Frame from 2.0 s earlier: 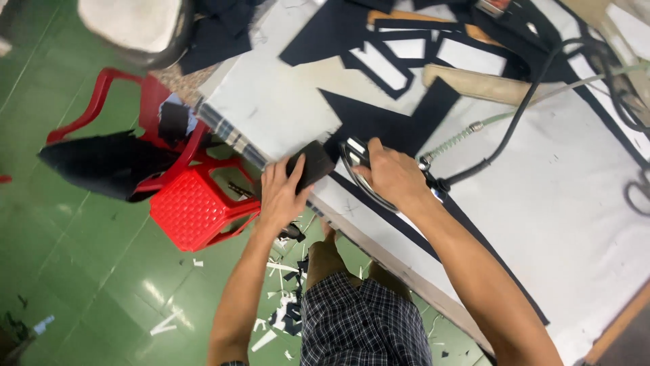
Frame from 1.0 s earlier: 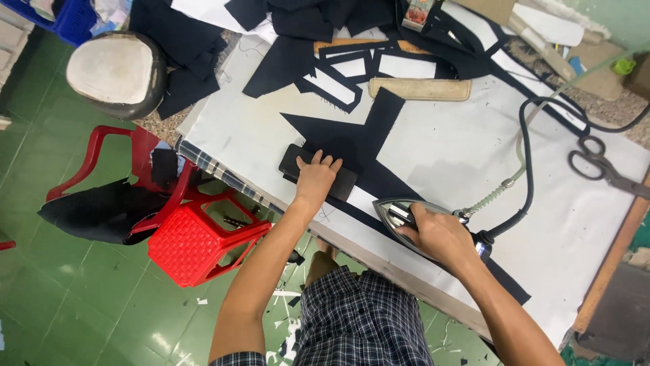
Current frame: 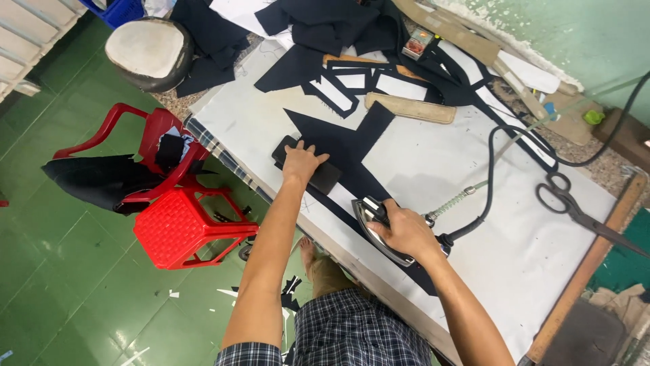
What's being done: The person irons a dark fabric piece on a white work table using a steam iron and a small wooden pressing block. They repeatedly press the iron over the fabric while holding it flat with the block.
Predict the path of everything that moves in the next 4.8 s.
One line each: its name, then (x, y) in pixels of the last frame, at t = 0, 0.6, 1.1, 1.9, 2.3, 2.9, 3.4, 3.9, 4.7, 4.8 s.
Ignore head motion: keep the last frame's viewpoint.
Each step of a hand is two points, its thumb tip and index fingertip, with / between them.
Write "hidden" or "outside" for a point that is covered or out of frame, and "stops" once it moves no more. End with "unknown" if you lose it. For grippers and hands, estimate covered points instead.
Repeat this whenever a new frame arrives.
steam iron: (389, 230) (391, 231) (394, 234) (392, 233) (391, 232) (382, 217) (344, 182) (344, 183) (362, 198) (366, 202)
dark wooden pressing block: (307, 166) (307, 165) (306, 166) (306, 167) (306, 165) (295, 152) (259, 119) (250, 110) (251, 116) (251, 116)
left hand: (300, 172)/(326, 155) (300, 170)/(324, 153) (300, 170)/(325, 153) (300, 171)/(325, 154) (300, 171)/(325, 152) (301, 173)/(313, 150) (275, 133)/(263, 109) (269, 122)/(251, 102) (326, 197)/(327, 175) (328, 200)/(331, 179)
right hand: (368, 226)/(384, 210) (372, 226)/(387, 211) (374, 228)/(388, 215) (372, 228)/(387, 214) (372, 225)/(384, 212) (369, 216)/(383, 209) (326, 184)/(344, 174) (330, 188)/(347, 178) (347, 199)/(362, 196) (351, 202)/(367, 199)

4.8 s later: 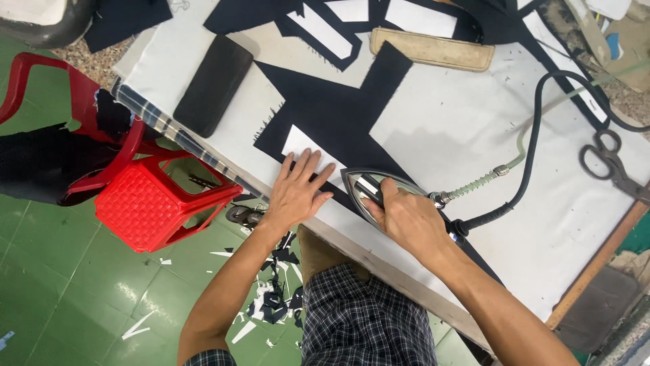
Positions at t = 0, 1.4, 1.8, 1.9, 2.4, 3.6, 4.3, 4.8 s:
steam iron: (389, 202) (335, 165) (323, 153) (324, 153) (323, 153) (335, 169) (369, 189) (368, 189)
dark wooden pressing block: (213, 86) (207, 76) (194, 54) (193, 51) (194, 55) (170, 74) stops
left hand: (335, 193)/(335, 164) (246, 98)/(209, 61) (219, 67)/(197, 37) (219, 65)/(194, 35) (214, 70)/(195, 42) (284, 157)/(271, 127) (319, 187)/(314, 155) (317, 186)/(308, 150)
right hand: (370, 206)/(388, 197) (314, 170)/(339, 159) (301, 157)/(326, 147) (307, 156)/(321, 141) (298, 159)/(311, 126) (318, 164)/(337, 155) (354, 193)/(371, 182) (351, 194)/(373, 186)

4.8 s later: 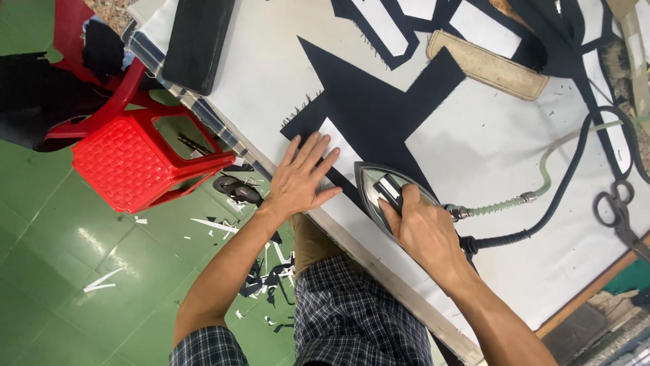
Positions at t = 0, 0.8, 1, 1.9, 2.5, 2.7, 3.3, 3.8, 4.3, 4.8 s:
steam iron: (402, 205) (448, 256) (451, 259) (425, 232) (343, 129) (341, 109) (338, 116) (330, 134) (329, 127) (327, 125)
dark wooden pressing block: (198, 37) (198, 37) (198, 37) (198, 37) (194, 12) (193, 12) (202, 89) (204, 92) (200, 138) (217, 161)
left hand: (344, 189)/(343, 150) (335, 152)/(299, 98) (334, 155)/(298, 97) (282, 94)/(241, 48) (218, 31)/outside (219, 32)/outside (223, 105)/(204, 72) (223, 111)/(209, 78) (169, 137)/(223, 122) (192, 148)/(249, 157)
right hand: (384, 208)/(406, 202) (430, 260)/(446, 251) (434, 265)/(450, 256) (407, 235)/(425, 224) (323, 118)/(346, 110) (331, 84)/(356, 79) (325, 86)/(358, 84) (323, 100)/(353, 112) (333, 94)/(355, 115) (332, 89)/(356, 108)

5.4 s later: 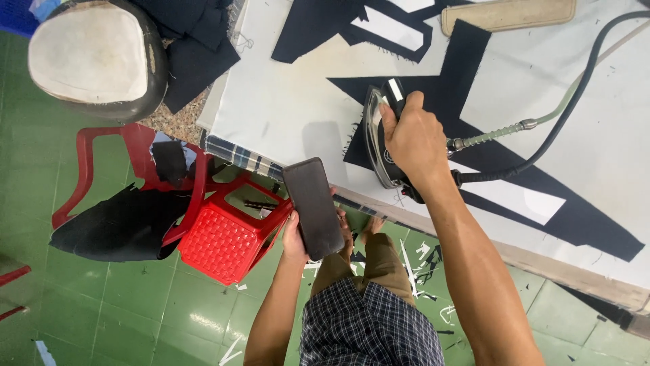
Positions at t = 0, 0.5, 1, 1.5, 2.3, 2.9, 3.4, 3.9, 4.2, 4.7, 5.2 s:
steam iron: (393, 138) (396, 136) (391, 135) (394, 131) (395, 132) (401, 140) (504, 175) (484, 165) (462, 154) (469, 156) (475, 160)
dark wooden pressing block: (314, 208) (296, 162) (268, 110) (268, 110) (279, 138) (299, 148) (371, 142) (349, 129) (330, 112) stops
left hand: (294, 214)/(329, 190) (309, 176)/(292, 146) (294, 256)/(324, 204) (295, 297)/(317, 284) (303, 147)/(281, 119) (314, 161)/(301, 130) (377, 161)/(392, 125) (365, 147)/(369, 113) (358, 136)/(354, 108) (417, 172)/(404, 139) (414, 171)/(403, 140)
right hand: (383, 105)/(407, 112) (379, 113)/(406, 107) (376, 112)/(404, 109) (384, 105)/(413, 105) (383, 106)/(412, 104) (385, 120)/(408, 112) (488, 181)/(493, 163) (468, 178)/(475, 155) (447, 165)/(448, 136) (453, 171)/(468, 155) (461, 177)/(474, 157)

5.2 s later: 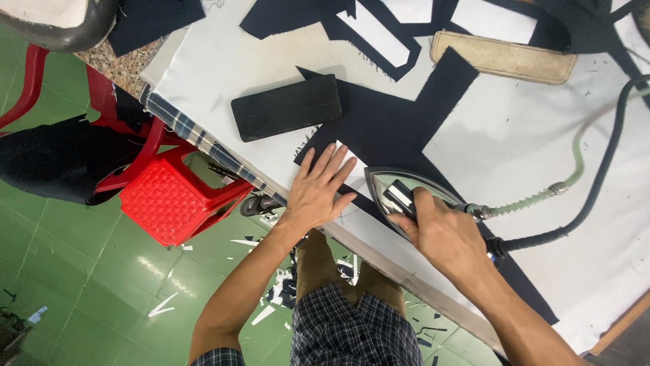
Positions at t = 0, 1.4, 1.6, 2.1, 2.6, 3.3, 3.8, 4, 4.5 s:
steam iron: (416, 204) (345, 170) (343, 168) (340, 168) (339, 172) stops
dark wooden pressing block: (286, 108) (379, 251) (425, 259) (417, 224) (410, 235) (415, 233) (424, 225) (420, 254) (311, 271)
left hand: (359, 194)/(358, 159) (384, 279)/(377, 245) (438, 277)/(465, 257) (438, 245)/(447, 229) (453, 259)/(433, 231) (458, 257)/(449, 225) (437, 243)/(451, 217) (426, 273)/(434, 240) (290, 264)/(314, 245)
right hand: (397, 219)/(418, 200) (323, 164)/(337, 144) (319, 158)/(339, 148) (322, 162)/(335, 145) (319, 161)/(337, 147) (320, 160)/(337, 146) (311, 163)/(333, 144) (312, 163)/(330, 137) (309, 169)/(332, 145)

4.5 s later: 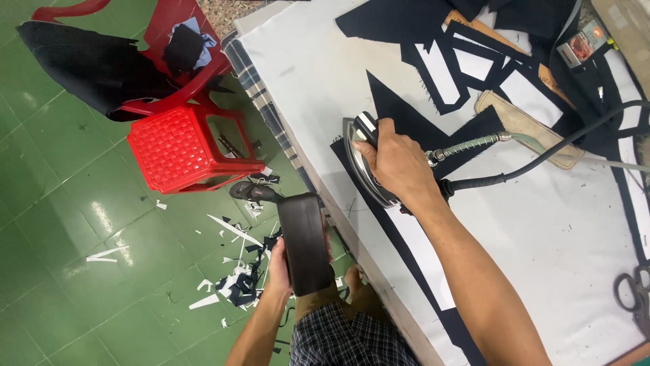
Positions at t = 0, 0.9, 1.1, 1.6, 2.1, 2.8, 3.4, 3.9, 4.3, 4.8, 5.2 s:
steam iron: (378, 161) (379, 158) (398, 175) (439, 237) (426, 217) (437, 237) stops
dark wooden pressing block: (306, 245) (283, 190) (311, 150) (352, 142) (350, 127) (350, 118) (350, 117) (348, 116) (308, 39) stops
left hand: (291, 230)/(317, 223) (276, 186)/(285, 173) (319, 172)/(309, 137) (352, 165)/(379, 146) (350, 152)/(376, 131) (357, 150)/(375, 119) (354, 145)/(374, 116) (348, 139)/(371, 111) (373, 170)/(369, 159) (392, 176)/(380, 170) (390, 175)/(380, 167)
right hand: (356, 144)/(379, 135) (361, 142)/(382, 143) (380, 158)/(401, 160) (423, 238)/(439, 234) (411, 222)/(430, 215) (419, 241)/(437, 233) stops

